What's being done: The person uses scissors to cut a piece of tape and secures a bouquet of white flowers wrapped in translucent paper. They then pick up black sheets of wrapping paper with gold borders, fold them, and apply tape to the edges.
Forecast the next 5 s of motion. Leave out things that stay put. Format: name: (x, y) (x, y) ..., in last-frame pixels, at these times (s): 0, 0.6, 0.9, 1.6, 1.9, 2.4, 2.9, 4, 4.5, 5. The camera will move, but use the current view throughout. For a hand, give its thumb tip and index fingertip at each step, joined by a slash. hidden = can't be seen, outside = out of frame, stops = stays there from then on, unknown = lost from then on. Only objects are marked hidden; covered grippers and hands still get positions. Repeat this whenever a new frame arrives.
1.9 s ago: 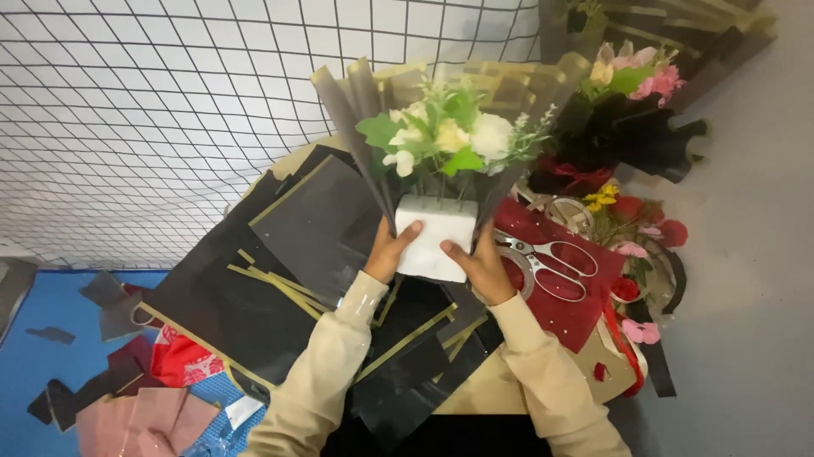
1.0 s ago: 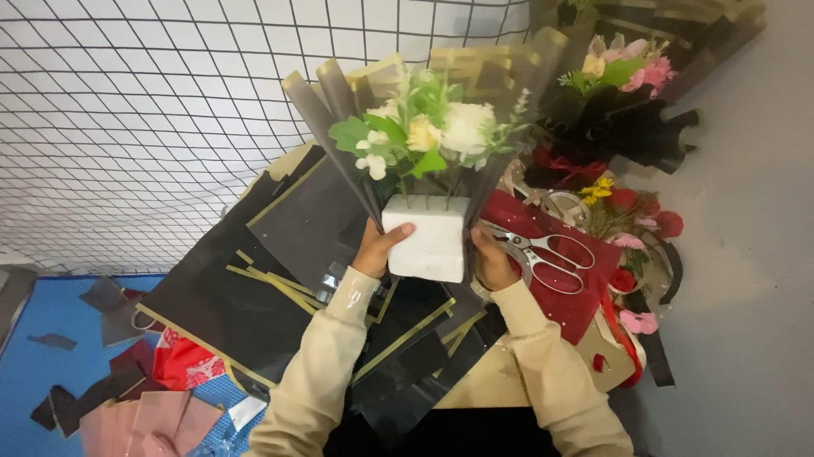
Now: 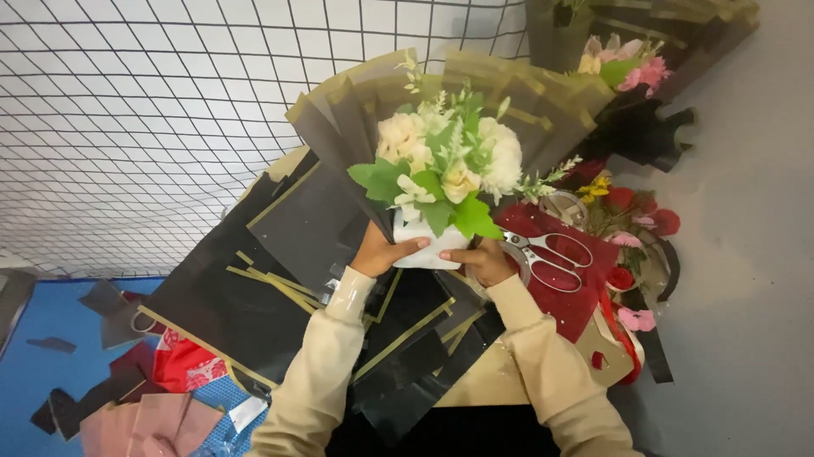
white flower bouquet in translucent wrap: (439, 159) (430, 135) (412, 138) (417, 148) (408, 154) (410, 157) (397, 148) (375, 151) stops
piece of clear tape: hidden hidden hidden hidden hidden hidden (374, 245) (419, 189) (413, 190) (409, 194)
left hand: (427, 244)/(416, 196) (427, 233)/(403, 189) (403, 211)/(395, 190) (430, 223)/(405, 192) (433, 218)/(398, 195) (378, 246)/(385, 224) (412, 224)/(380, 197) (405, 210)/(369, 186) (403, 208)/(367, 185) (412, 215)/(372, 186)
right hand: (442, 260)/(448, 226) (434, 228)/(447, 193) (416, 229)/(442, 189) (446, 212)/(458, 217) (434, 218)/(453, 222) (356, 267)/(358, 263) (379, 233)/(378, 233) (413, 196)/(420, 190) (405, 194)/(418, 183) (401, 189)/(422, 186)

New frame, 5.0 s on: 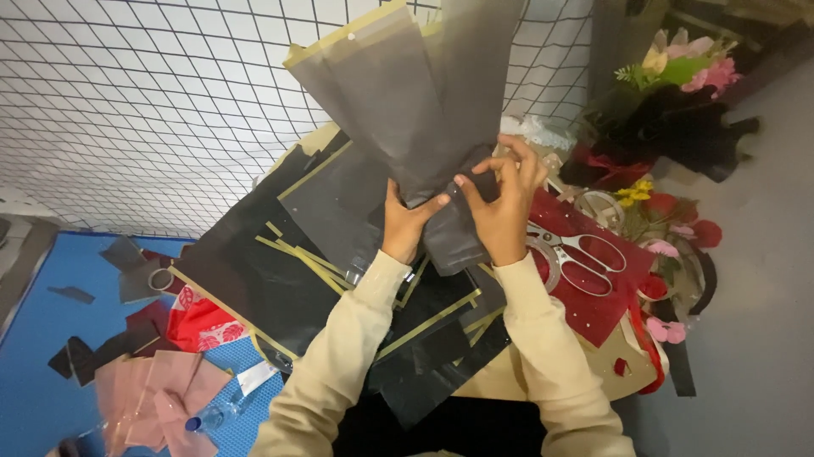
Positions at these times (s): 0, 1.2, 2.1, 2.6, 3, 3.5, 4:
white flower bouquet in translucent wrap: (422, 127) (440, 127) (360, 106) (374, 114) (355, 111) (370, 111) (376, 112)
piece of clear tape: hidden hidden (417, 258) (459, 213) (464, 201) stops
left hand: (456, 199)/(414, 165) (460, 194)/(414, 163) (411, 159)/(356, 153) (405, 165)/(374, 161) (407, 164)/(360, 158) (437, 180)/(379, 154) (441, 183)/(381, 157)
right hand: (452, 171)/(475, 170) (484, 168)/(537, 157) (438, 258)/(430, 257) (455, 206)/(485, 178) (467, 209)/(482, 187) (471, 194)/(468, 198) (463, 195)/(465, 202)

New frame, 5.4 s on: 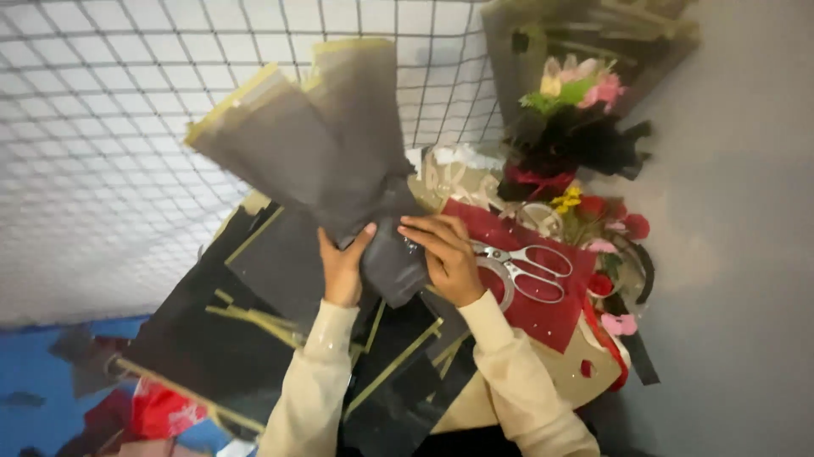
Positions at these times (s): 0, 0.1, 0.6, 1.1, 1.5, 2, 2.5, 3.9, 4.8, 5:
white flower bouquet in translucent wrap: (333, 165) (335, 170) (360, 166) (367, 171) (367, 171) (337, 157) (415, 161) (424, 137) stops
grey translucent sheet with gold edge: (277, 260) (277, 260) (277, 260) (277, 260) (277, 260) (277, 260) (277, 260) (306, 278) (324, 273) (323, 276)
left hand: (390, 223)/(334, 209) (391, 223)/(339, 208) (385, 240)/(351, 203) (393, 235)/(352, 207) (382, 228)/(347, 215) (381, 247)/(362, 224) (397, 253)/(362, 210) (297, 235)/(296, 225) (298, 298)/(259, 280) (285, 289)/(238, 266)
right hand: (427, 237)/(396, 227) (423, 241)/(395, 232) (405, 251)/(443, 196) (386, 258)/(415, 213) (383, 255)/(423, 212) (387, 260)/(404, 234) (440, 254)/(449, 215) (374, 269)/(378, 243) (375, 256)/(400, 248) (367, 259)/(395, 243)

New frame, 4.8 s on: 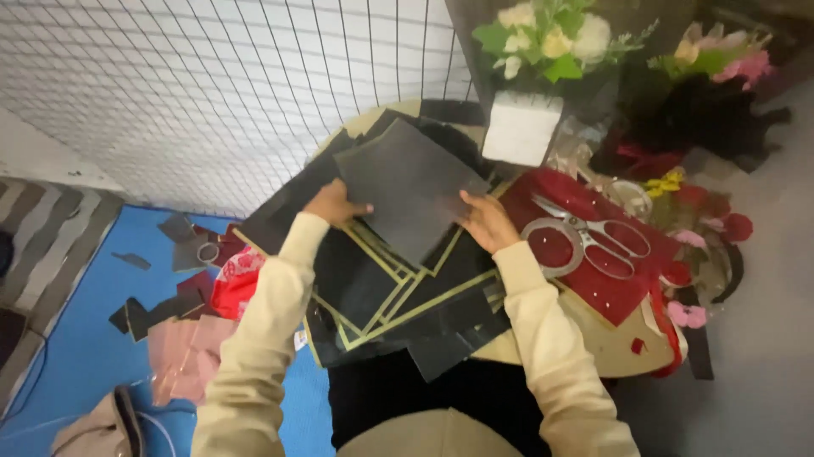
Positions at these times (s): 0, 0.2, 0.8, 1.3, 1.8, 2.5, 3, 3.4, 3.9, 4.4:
white flower bouquet in translucent wrap: (541, 70) (541, 70) (541, 70) (541, 70) (541, 70) (541, 70) (548, 54) (552, 60) (541, 80) (548, 65)
grey translucent sheet with gold edge: (410, 188) (407, 191) (387, 155) (401, 158) (403, 154) (387, 169) (398, 184) (398, 178) (398, 160) (402, 166)
small black gold-bordered sheets: (392, 254) (392, 254) (429, 198) (413, 218) (418, 202) (419, 211) (415, 244) (413, 237) (418, 187) (409, 213)
left hand: (376, 213)/(345, 192) (366, 202)/(332, 173) (378, 191)/(373, 185) (402, 205)/(392, 205) (387, 180)/(378, 189) (406, 241)/(395, 191) (384, 248)/(400, 220) (376, 238)/(397, 228) (376, 187)/(382, 183) (393, 211)/(397, 204)
right hand: (457, 186)/(478, 190) (449, 187)/(474, 185) (429, 241)/(428, 232) (434, 199)/(446, 189) (439, 231)/(429, 219) (457, 219)/(451, 205) (529, 141)/(584, 114) (525, 141)/(576, 124) (507, 178)/(533, 151) (520, 108)/(561, 77)

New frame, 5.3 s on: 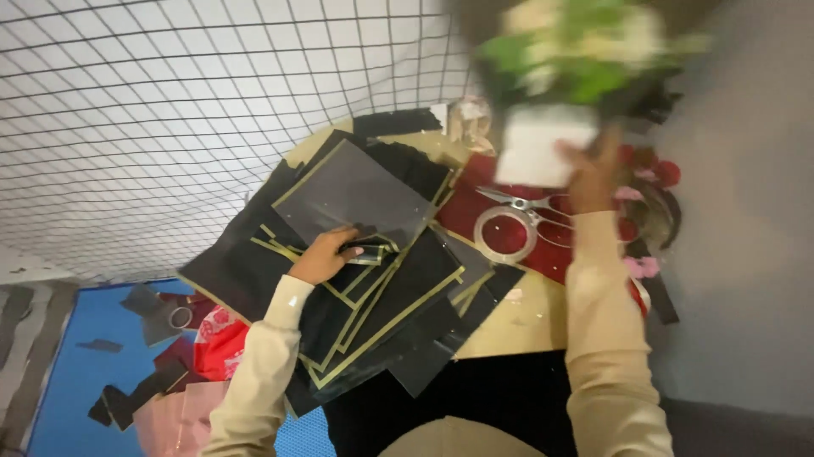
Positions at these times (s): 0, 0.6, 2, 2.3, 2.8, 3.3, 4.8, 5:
white flower bouquet in translucent wrap: (572, 76) (661, 92) (616, 125) stops
grey translucent sheet with gold edge: (352, 201) (403, 182) (410, 189) (412, 181) (410, 180) hidden hidden hidden
small black gold-bordered sheets: (375, 251) (411, 247) (381, 257) (375, 238) (375, 244) (483, 96) (362, 217) (363, 215)
large black gold-bordered sheets: (337, 305) (373, 283) (357, 277) (352, 275) (355, 274) (369, 252) (372, 303) (372, 303)
left hand: (362, 247)/(365, 235) (398, 240)/(404, 234) (359, 274)/(339, 224) (379, 308)/(352, 255) (377, 264)/(360, 233) (373, 275)/(357, 235) (330, 251)/(297, 226) (328, 252)/(292, 229)
right hand: (554, 144)/(610, 122) (634, 161)/(659, 144) (410, 273)/(409, 228) (396, 223)/(391, 216) (389, 246)/(398, 208) (496, 150)/(497, 145) (401, 210)/(403, 197) (425, 199)/(431, 180)

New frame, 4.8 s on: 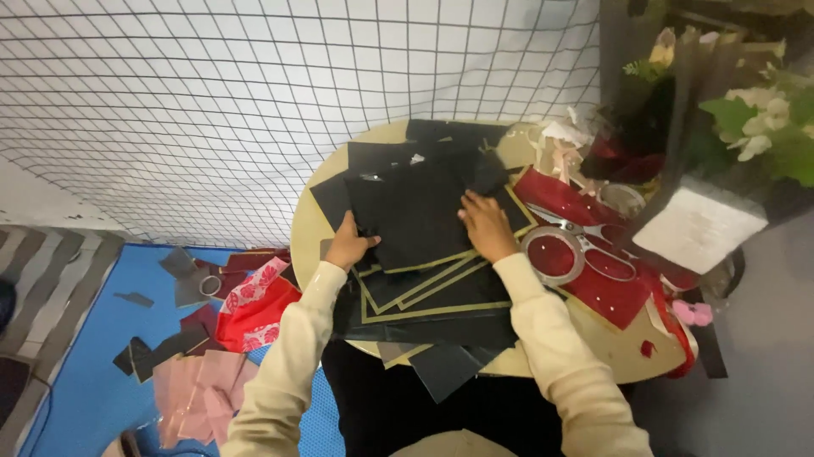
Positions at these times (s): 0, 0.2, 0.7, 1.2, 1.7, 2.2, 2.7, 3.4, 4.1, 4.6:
small black gold-bordered sheets: (420, 213) (421, 211) (432, 210) (436, 212) (438, 208) (449, 209) (453, 206) (440, 219) (432, 215) (438, 219)
left hand: (383, 240)/(355, 211) (383, 241)/(351, 213) (384, 243)/(350, 216) (382, 244)/(360, 214) (383, 241)/(365, 213) (386, 246)/(368, 218) (395, 237)/(373, 210) (402, 247)/(402, 194) (404, 252)/(410, 192) (406, 255)/(426, 203)
right hand: (458, 214)/(461, 201) (482, 207)/(490, 189) (534, 158)/(537, 147) (529, 147)/(529, 141) (516, 150)/(522, 142) (382, 194)/(384, 190) (398, 160)/(397, 158) (422, 174)/(423, 171) (429, 156)/(434, 157) (427, 153)/(430, 152)

